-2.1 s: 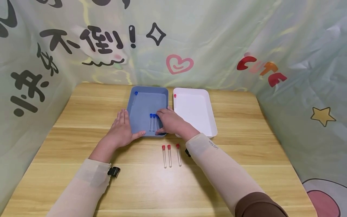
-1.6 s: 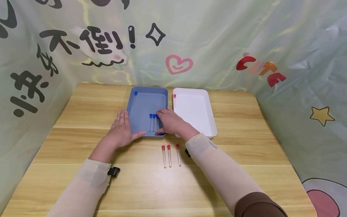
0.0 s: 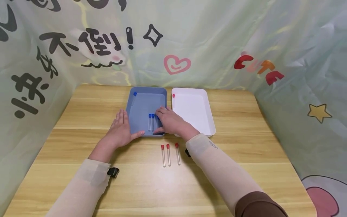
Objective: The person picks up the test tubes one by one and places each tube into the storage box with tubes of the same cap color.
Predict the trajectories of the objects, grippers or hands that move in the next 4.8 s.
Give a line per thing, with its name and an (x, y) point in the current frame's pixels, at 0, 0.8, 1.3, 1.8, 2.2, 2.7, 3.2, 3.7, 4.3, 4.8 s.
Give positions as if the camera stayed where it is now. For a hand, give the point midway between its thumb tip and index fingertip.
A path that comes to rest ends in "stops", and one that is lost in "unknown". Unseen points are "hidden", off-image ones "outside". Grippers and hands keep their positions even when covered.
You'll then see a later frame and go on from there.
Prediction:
right hand: (157, 122) (162, 121) (176, 118) (193, 121) (200, 121) (205, 122) stops

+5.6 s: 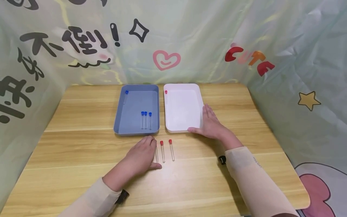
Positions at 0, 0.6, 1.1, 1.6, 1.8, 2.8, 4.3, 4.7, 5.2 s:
red-capped test tube: (157, 153) (155, 153) (157, 150) (158, 140) (157, 136) (165, 122) (178, 115) stops
left hand: (161, 155) (160, 154) (162, 150) (162, 140) (162, 136) (169, 123) (182, 118) stops

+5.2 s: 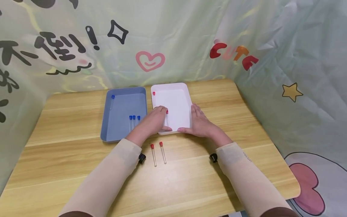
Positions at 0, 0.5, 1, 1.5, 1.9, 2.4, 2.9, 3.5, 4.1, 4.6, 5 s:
left hand: (172, 121) (172, 122) (172, 122) (173, 121) (173, 121) (173, 121) (175, 119) (173, 117) (166, 121) (157, 127) (154, 134)

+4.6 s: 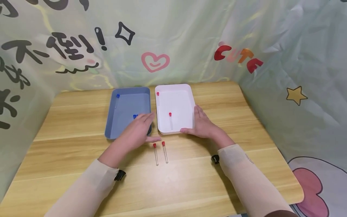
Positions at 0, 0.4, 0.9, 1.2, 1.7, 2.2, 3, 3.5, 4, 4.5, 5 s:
left hand: (161, 127) (157, 133) (157, 143) (158, 147) (159, 151) (160, 155) (159, 155) (158, 154) (157, 155) (159, 154) (160, 150)

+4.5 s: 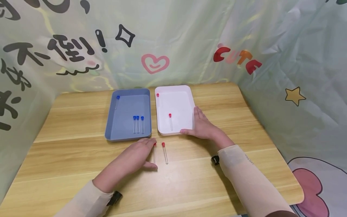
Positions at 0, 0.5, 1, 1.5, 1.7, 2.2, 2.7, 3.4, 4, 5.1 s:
red-capped test tube: (155, 153) (155, 150) (160, 142) (159, 134) (159, 131) (163, 126) (166, 120) (169, 118) (173, 117) (175, 119)
left hand: (159, 154) (160, 151) (164, 142) (164, 135) (163, 132) (167, 127) (171, 122) (174, 119) (178, 119) (180, 121)

